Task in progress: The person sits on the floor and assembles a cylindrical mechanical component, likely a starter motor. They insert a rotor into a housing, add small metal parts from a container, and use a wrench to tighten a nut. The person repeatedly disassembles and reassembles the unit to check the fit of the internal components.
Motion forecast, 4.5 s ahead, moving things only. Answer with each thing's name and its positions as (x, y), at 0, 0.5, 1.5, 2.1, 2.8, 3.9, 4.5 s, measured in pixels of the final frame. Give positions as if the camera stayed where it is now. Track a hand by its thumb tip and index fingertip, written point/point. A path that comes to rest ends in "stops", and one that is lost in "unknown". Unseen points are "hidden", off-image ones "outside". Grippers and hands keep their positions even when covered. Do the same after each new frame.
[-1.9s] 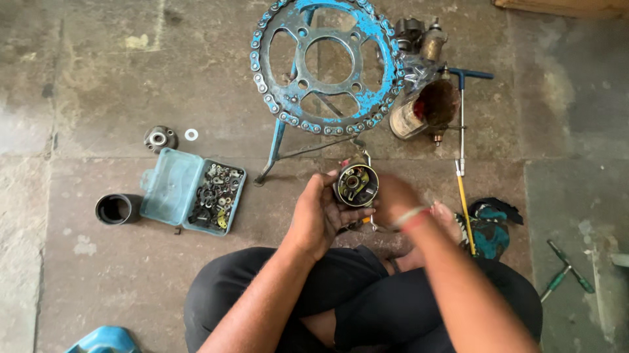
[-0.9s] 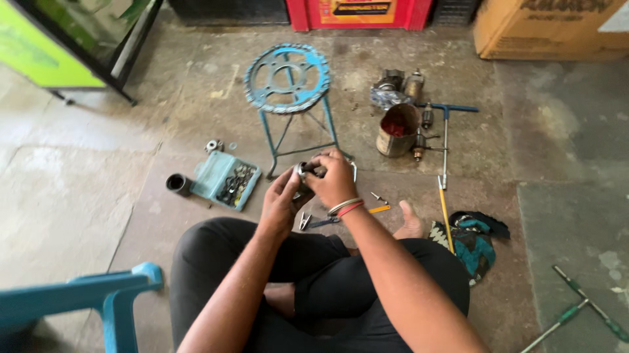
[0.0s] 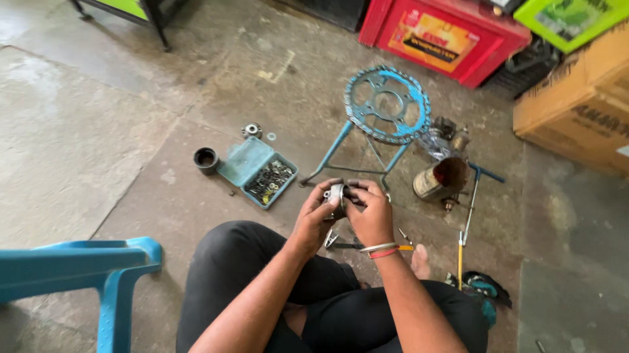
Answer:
round metal motor end housing: (336, 201) (341, 194) (333, 200) (351, 210) hidden hidden hidden
left hand: (334, 200)/(339, 180) (340, 203)/(338, 177) (323, 195)/(329, 180) (364, 209)/(360, 199) (367, 206)/(367, 220) unknown
right hand: (343, 199)/(344, 189) (344, 198)/(347, 190) (353, 197)/(355, 192) (369, 213)/(369, 215) (385, 222)/(384, 216) (289, 164)/(293, 167) (293, 167)/(300, 163)

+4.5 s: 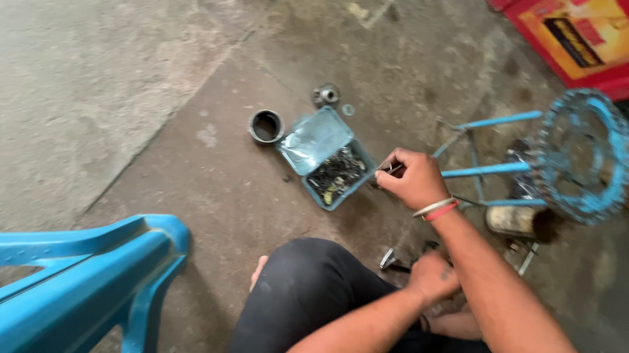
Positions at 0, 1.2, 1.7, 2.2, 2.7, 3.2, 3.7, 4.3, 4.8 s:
round metal motor end housing: hidden hidden (462, 258) (489, 269) (482, 276) (485, 275) (480, 266) (476, 257) (478, 251)
small thin metal pin: (392, 170) (368, 162) (527, 270) (524, 291) (492, 290) (489, 292) (490, 282) hidden hidden
left hand: (469, 266)/(458, 263) (462, 256)/(451, 267) (464, 230)/(474, 247) (484, 252)/(499, 252) (489, 245)/(497, 265) (497, 252)/(495, 263) (482, 234)/(486, 256) (470, 219)/(484, 253) (474, 221)/(486, 239)
right hand: (379, 173)/(387, 170) (373, 171)/(370, 162) (527, 282)/(528, 271) (535, 302)/(543, 290) (498, 301)/(507, 289) (492, 299)/(495, 287) (513, 301)/(505, 286) (495, 301)/(506, 286) (495, 280)/(509, 270)

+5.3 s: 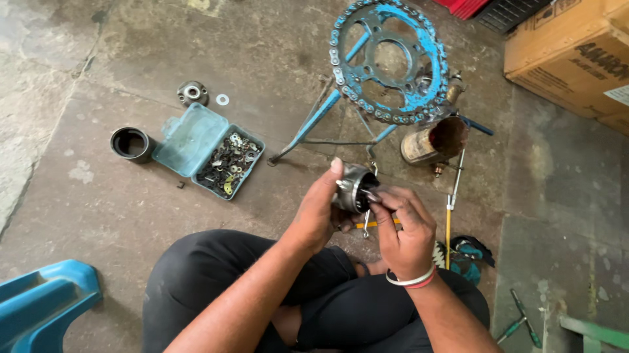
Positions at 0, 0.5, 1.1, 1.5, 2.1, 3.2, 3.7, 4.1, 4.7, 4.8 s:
round metal motor end housing: (355, 188) (350, 184) (350, 184) (350, 184) (353, 188) (359, 194) (353, 202) (356, 217) stops
left hand: (333, 162)/(363, 179) (329, 165)/(354, 166) (331, 163)/(354, 167) (331, 163)/(353, 166) (333, 166)/(359, 169) (350, 180)/(359, 173) (332, 166)/(355, 188) (339, 167)/(358, 208) (346, 170)/(358, 215) (346, 171)/(358, 214)
right hand: (375, 203)/(377, 194) (375, 203)/(382, 191) (382, 202)/(379, 197) (371, 202)/(378, 191) (373, 202)/(377, 191) (369, 207)/(373, 197) (374, 221)/(370, 210) (370, 230)/(369, 221) (366, 231)/(366, 219) (364, 231)/(365, 217)

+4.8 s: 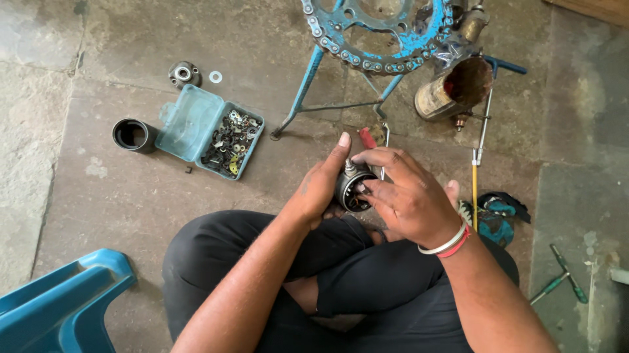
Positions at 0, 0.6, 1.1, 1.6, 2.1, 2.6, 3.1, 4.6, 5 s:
round metal motor end housing: (355, 187) (356, 184) (353, 176) (352, 178) (345, 179) (378, 154) (366, 159) (336, 144) (329, 133)
left hand: (341, 137)/(360, 182) (337, 136)/(363, 173) (333, 136)/(362, 160) (333, 138)/(357, 164) (322, 137)/(353, 166) (346, 189)/(361, 150) (361, 192)/(362, 158) (337, 169)/(330, 150) (327, 156)/(326, 135)
right hand: (363, 200)/(363, 186) (366, 197)/(365, 185) (365, 192)/(363, 177) (359, 192)/(359, 179) (336, 216)/(347, 185) (367, 180)/(380, 162) (364, 184)/(371, 168) (323, 193)/(320, 186) (369, 172)/(367, 157)

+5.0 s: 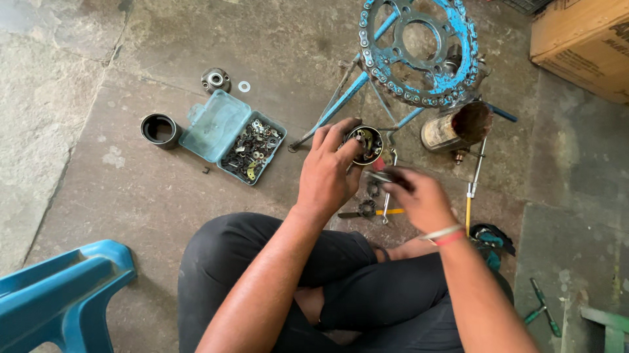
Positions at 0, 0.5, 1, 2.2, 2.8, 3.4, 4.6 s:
round metal motor end housing: (364, 145) (361, 150) (362, 154) (367, 152) (368, 150) (390, 157) (391, 184)
silver metal spring clip: (381, 176) (382, 170) (371, 168) (373, 164) (378, 157) (417, 153) (400, 160)
left hand: (357, 166)/(362, 147) (351, 167)/(359, 152) (352, 168)/(359, 158) (358, 169)/(364, 158) (364, 169)/(367, 153) (384, 170)/(372, 155) (381, 176)/(391, 162)
right hand: (386, 187)/(384, 173) (392, 176)/(389, 171) (383, 172)/(380, 171) (384, 162)/(383, 183) (391, 154)/(388, 177) (400, 170)/(393, 158) (410, 179)/(403, 161)

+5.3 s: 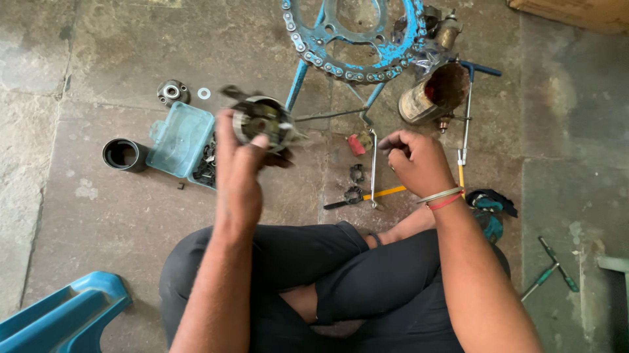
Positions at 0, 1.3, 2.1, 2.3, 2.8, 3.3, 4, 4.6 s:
round metal motor end housing: (261, 125) (326, 151) (350, 161) (352, 162) (365, 167) (387, 154) (344, 155) (340, 153)
silver metal spring clip: (291, 132) (325, 140) (360, 158) (363, 159) (375, 160) (364, 154) (345, 144) (349, 139)
left hand: (258, 142)/(253, 105) (332, 178)/(315, 116) (351, 184)/(345, 131) (348, 186)/(348, 132) (355, 193)/(355, 139) (381, 184)/(375, 132) (353, 180)/(336, 124) (349, 179)/(325, 123)
right hand: (391, 151)/(382, 143) (375, 163)/(371, 151) (359, 174)/(368, 162) (359, 177)/(366, 166) (377, 182)/(380, 169) (375, 175)/(384, 159) (364, 176)/(368, 159) (356, 168)/(363, 155)

